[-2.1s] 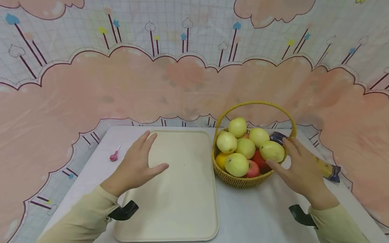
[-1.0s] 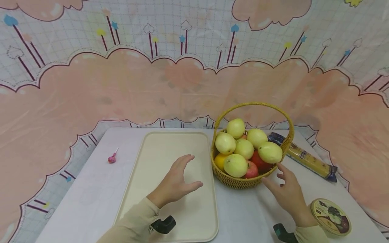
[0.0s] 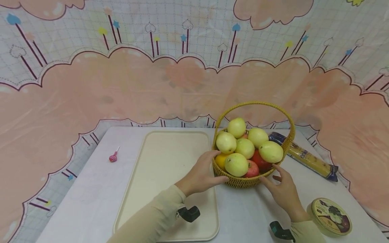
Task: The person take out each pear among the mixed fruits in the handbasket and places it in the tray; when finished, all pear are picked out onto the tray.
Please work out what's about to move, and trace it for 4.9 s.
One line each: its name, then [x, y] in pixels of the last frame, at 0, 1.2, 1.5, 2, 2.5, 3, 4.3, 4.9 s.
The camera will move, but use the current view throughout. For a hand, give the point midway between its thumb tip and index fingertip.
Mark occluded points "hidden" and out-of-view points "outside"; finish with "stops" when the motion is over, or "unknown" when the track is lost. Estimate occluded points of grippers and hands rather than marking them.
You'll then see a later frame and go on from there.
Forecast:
pale yellow-green pear: [236, 165] [236, 165] [237, 165] [237, 164] [234, 163] [226, 160] [174, 140] [164, 133]
left hand: [221, 165] [230, 162] [233, 164] [233, 163] [231, 161] [223, 159] [170, 139] [161, 132]

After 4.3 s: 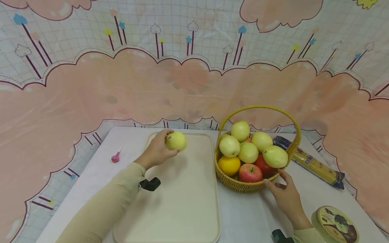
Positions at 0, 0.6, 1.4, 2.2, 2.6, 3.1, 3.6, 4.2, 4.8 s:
pale yellow-green pear: [176, 142] [167, 135] [158, 136] [156, 136] [156, 134] stops
left hand: [173, 141] [164, 134] [154, 133] [150, 131] [148, 131] [149, 131] [150, 138] [163, 150] [185, 155]

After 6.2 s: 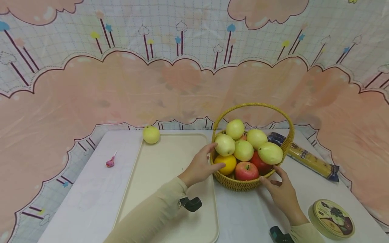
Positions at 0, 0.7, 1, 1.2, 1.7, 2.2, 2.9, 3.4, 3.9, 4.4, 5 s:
pale yellow-green pear: [224, 145] [224, 145] [224, 145] [225, 145] [226, 146] [226, 146] [240, 164] [239, 163] [239, 164] [238, 166] [235, 165]
left hand: [217, 153] [220, 154] [219, 153] [220, 152] [220, 153] [221, 153] [229, 157] [234, 160] [236, 161] [239, 165] [237, 162]

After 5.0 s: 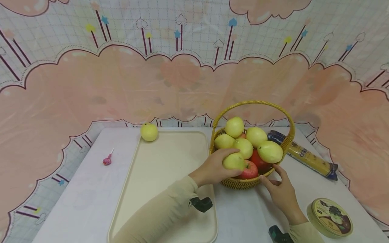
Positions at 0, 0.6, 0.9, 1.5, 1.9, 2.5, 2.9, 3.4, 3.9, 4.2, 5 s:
pale yellow-green pear: [234, 163] [223, 162] [219, 160] [219, 161] [218, 161] [211, 160] [202, 157] [193, 157] [184, 149] [179, 144] [174, 139]
left hand: [237, 161] [225, 158] [221, 155] [217, 157] [215, 158] [207, 159] [198, 156] [189, 155] [180, 146] [176, 142] [170, 137]

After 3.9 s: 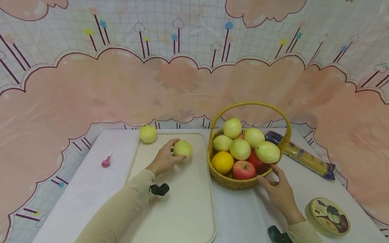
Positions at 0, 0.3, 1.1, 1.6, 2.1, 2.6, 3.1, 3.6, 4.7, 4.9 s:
pale yellow-green pear: [182, 150] [178, 145] [173, 140] [170, 137] [170, 135] [170, 134] [171, 133] stops
left hand: [179, 148] [174, 143] [169, 139] [166, 135] [165, 133] [165, 132] [164, 132] [165, 134] [178, 137] [183, 140]

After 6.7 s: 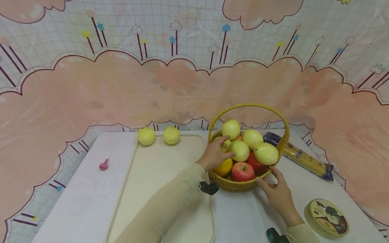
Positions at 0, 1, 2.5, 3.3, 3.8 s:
left hand: [229, 145] [235, 149] [237, 149] [234, 149] [229, 151]

